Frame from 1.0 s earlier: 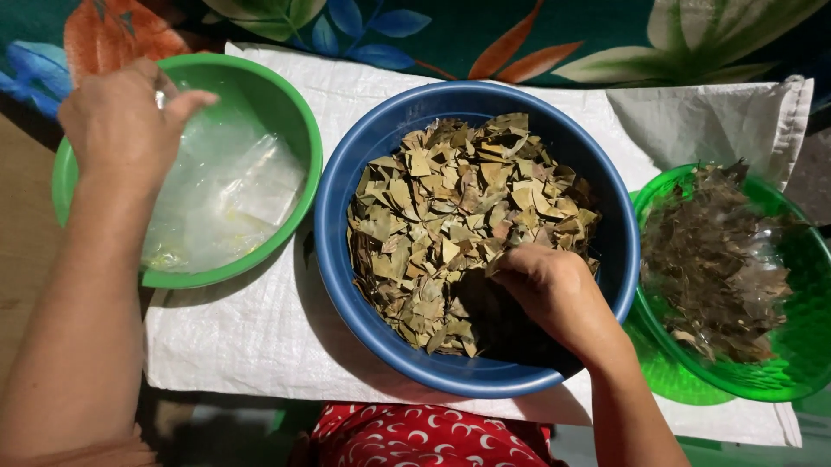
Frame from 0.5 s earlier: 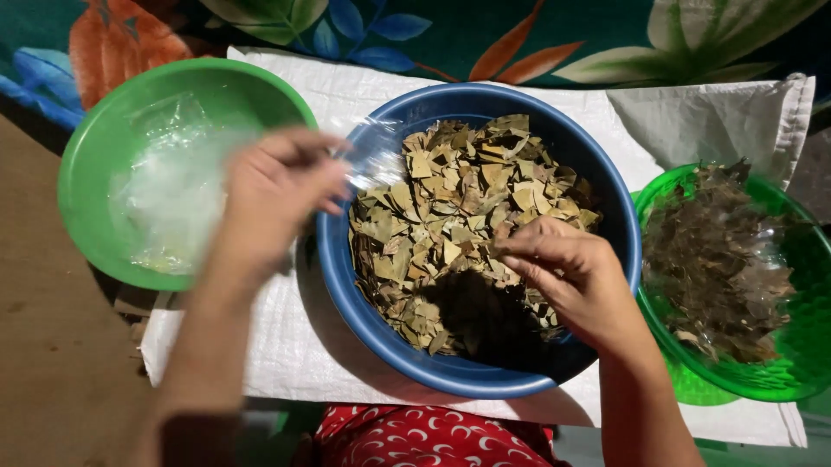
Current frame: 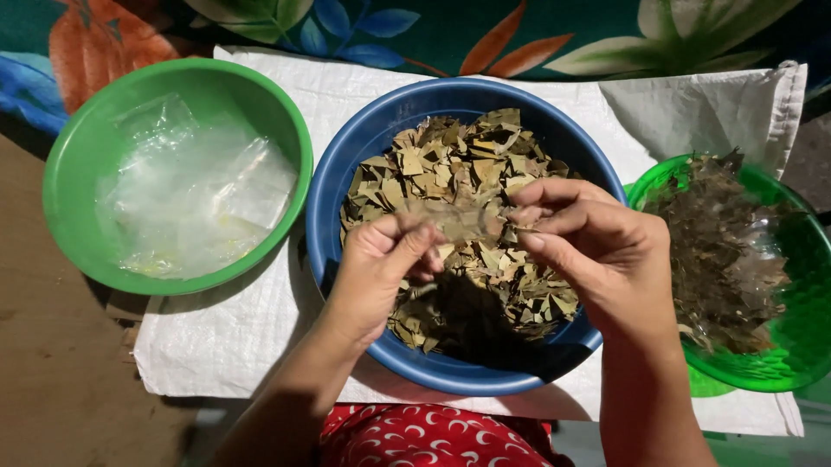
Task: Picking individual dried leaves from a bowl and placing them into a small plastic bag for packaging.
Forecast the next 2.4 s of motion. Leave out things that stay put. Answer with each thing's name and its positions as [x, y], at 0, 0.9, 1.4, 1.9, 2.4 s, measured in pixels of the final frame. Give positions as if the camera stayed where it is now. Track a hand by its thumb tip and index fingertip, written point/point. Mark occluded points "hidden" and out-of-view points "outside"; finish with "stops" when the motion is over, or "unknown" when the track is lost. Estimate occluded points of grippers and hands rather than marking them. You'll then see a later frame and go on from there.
small clear plastic bag: [452, 218] [473, 251] [468, 256] [479, 257] [466, 261]
pinch of dried leaf pieces: [517, 226] [490, 254] [531, 235] [505, 236] [489, 261]
left hand: [431, 233]/[439, 238] [473, 276]/[469, 261] [464, 262]/[455, 254] [471, 267]/[452, 248] [456, 257]/[448, 250]
right hand: [521, 242]/[531, 241] [500, 267]/[498, 259] [541, 236]/[537, 227] [506, 239]/[514, 237] [493, 267]/[501, 273]

